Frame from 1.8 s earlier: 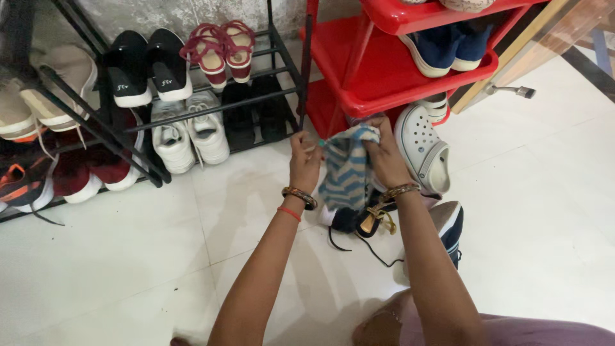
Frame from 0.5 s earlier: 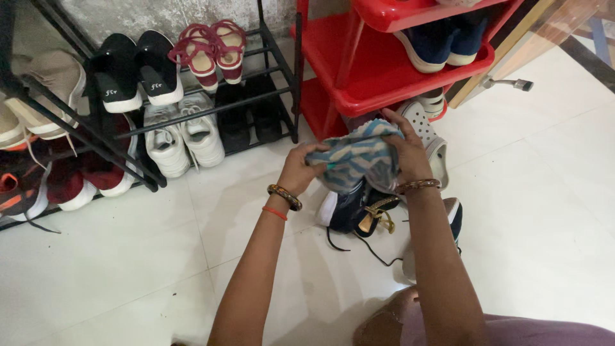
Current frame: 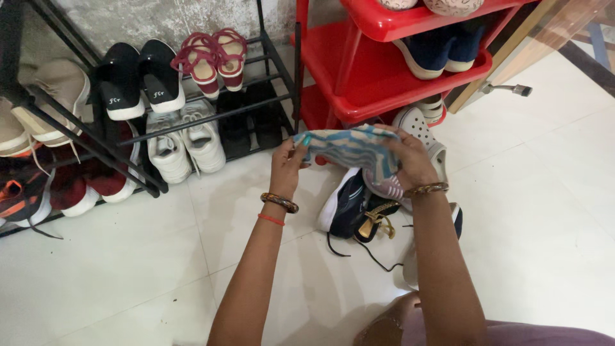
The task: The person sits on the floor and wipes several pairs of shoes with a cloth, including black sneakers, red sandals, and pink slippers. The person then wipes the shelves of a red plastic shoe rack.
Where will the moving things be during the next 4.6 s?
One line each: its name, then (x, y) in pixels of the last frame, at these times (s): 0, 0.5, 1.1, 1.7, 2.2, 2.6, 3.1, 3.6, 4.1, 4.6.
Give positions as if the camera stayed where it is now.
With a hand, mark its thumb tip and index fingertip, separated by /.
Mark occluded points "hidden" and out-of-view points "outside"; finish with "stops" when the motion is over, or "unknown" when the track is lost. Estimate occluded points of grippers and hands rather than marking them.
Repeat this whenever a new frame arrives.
blue and white zigzag cloth: (351, 149) (329, 144) (329, 117) outside outside outside outside outside outside outside
left hand: (306, 143)/(309, 141) (314, 137)/(303, 114) (323, 123)/(328, 90) (368, 27)/outside (359, 8)/outside outside outside outside unknown
right hand: (380, 140)/(375, 126) (341, 160)/(338, 146) (337, 115)/(339, 77) outside (382, 3)/outside outside outside outside outside outside

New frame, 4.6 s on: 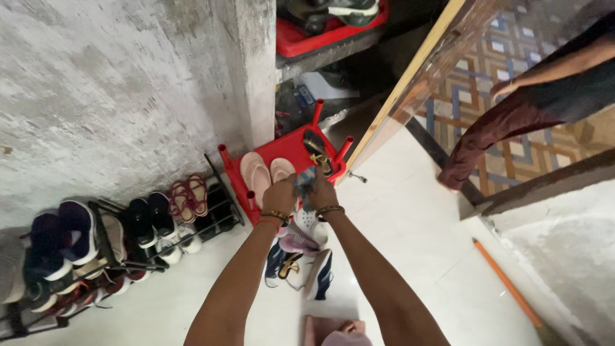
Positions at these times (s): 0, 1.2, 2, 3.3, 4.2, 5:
blue and white zigzag cloth: (305, 185) (312, 188) (323, 209) (320, 223) (320, 203) (299, 200)
left hand: (293, 189)/(295, 174) (300, 205)/(304, 180) (328, 228)/(320, 210) (317, 233)/(317, 223) (323, 209)/(317, 199) (273, 184)/(266, 179)
right hand: (309, 188)/(317, 168) (317, 189)/(315, 173) (326, 214)/(320, 202) (322, 226)/(320, 217) (313, 214)/(320, 192) (303, 205)/(299, 191)

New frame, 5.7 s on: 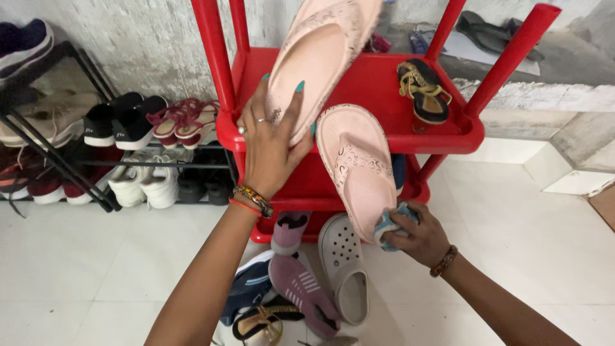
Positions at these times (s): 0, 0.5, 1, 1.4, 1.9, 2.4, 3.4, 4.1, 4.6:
blue and white zigzag cloth: (394, 226) (385, 291) (377, 248) (423, 118) (450, 115) (445, 256) (400, 197) (390, 184) (377, 288)
pink flip-flop: (317, 58) (355, 226) (314, 275) (299, 303) stops
pink flip-flop: (357, 168) (358, 258) (335, 287) stops
black and gold sandal: (424, 91) (424, 91) (424, 91) (417, 79) (423, 65) (396, 178) (386, 307) stops
blue slip-on shoe: (358, 170) (358, 170) (358, 170) (358, 170) (358, 170) (358, 170) (358, 170) (359, 155) (401, 208)
blue slip-on shoe: (398, 171) (398, 171) (398, 171) (398, 171) (398, 171) (398, 171) (398, 171) (395, 156) (432, 242)
left hand: (307, 136)/(300, 91) (321, 288)/(328, 254) (299, 305)/(309, 285) (334, 246)/(341, 231) (347, 205)/(353, 182) (360, 215)/(363, 186) (373, 238)/(368, 229) (365, 178)/(356, 156) (353, 260)/(367, 236)
right hand: (391, 236)/(387, 235) (395, 299)/(383, 296) (383, 260)/(373, 240) (412, 126)/(441, 87) (437, 111)/(467, 92) (446, 257)/(456, 250) (404, 206)/(407, 167) (387, 186)/(398, 159) (385, 298)/(383, 267)

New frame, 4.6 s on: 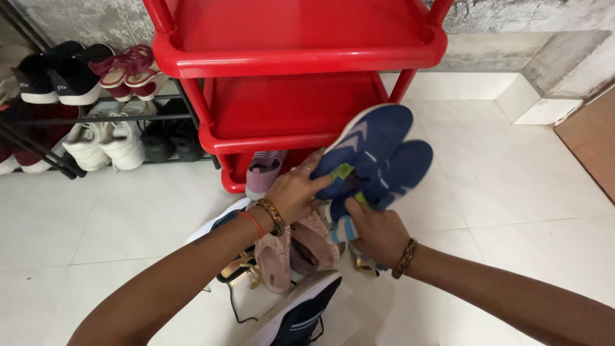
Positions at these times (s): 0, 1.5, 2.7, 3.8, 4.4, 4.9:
blue and white zigzag cloth: (344, 229) (342, 177) (327, 275) (295, 132) (297, 86) (325, 37)
blue slip-on shoe: (365, 146) (375, 219) stops
blue slip-on shoe: (396, 176) (402, 254) stops
purple knit sneaker: (264, 172) (262, 171) (227, 219) stops
light grey clog: hidden (347, 169) (350, 234) (347, 218) stops
left hand: (319, 204)/(332, 178) (270, 184)/(268, 181) (187, 250)/(212, 234) (257, 96)/(262, 92) (234, 10)/(252, 10) (332, 50)/(323, 36)
right hand: (353, 237)/(349, 208) (348, 190)/(348, 162) (321, 278)/(330, 254) (299, 90)/(306, 89) (363, 91)/(357, 73) (369, 44)/(366, 34)

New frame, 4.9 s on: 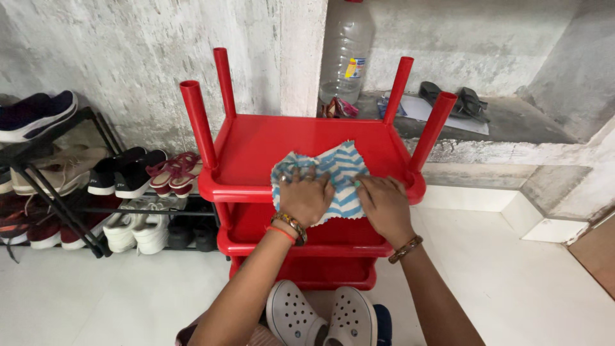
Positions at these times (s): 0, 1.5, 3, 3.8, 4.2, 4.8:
blue and white zigzag cloth: (327, 178) (293, 140) (362, 152) (355, 184) (271, 188) (223, 180)
left hand: (331, 188)/(326, 174) (302, 150)/(295, 128) (377, 159)/(368, 142) (367, 189)/(360, 184) (281, 203)/(278, 185) (249, 217)/(226, 185)
right hand: (360, 187)/(359, 177) (286, 133)/(306, 122) (366, 152)/(369, 145) (377, 175)/(387, 176) (290, 176)/(298, 177) (237, 193)/(237, 179)

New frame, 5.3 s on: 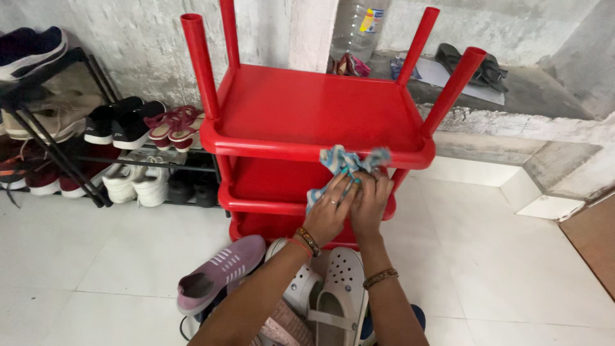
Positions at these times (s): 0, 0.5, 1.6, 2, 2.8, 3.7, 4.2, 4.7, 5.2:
blue and white zigzag cloth: (344, 171) (344, 191) (302, 186) (261, 189) (359, 199) (271, 197) (342, 189) hidden hidden
left hand: (341, 202)/(356, 182) (367, 199)/(365, 181) (326, 178)/(319, 168) (280, 180)/(268, 169) (382, 207)/(378, 211) (292, 215)/(287, 196) (361, 206)/(365, 189) (337, 171)/(335, 156) (270, 186)/(264, 172)
right hand: (357, 182)/(357, 173) (367, 200)/(370, 185) (322, 186)/(328, 170) (276, 205)/(282, 189) (390, 195)/(390, 203) (292, 211)/(296, 206) (356, 196)/(361, 189) (351, 159)/(361, 152) (268, 162)/(277, 153)

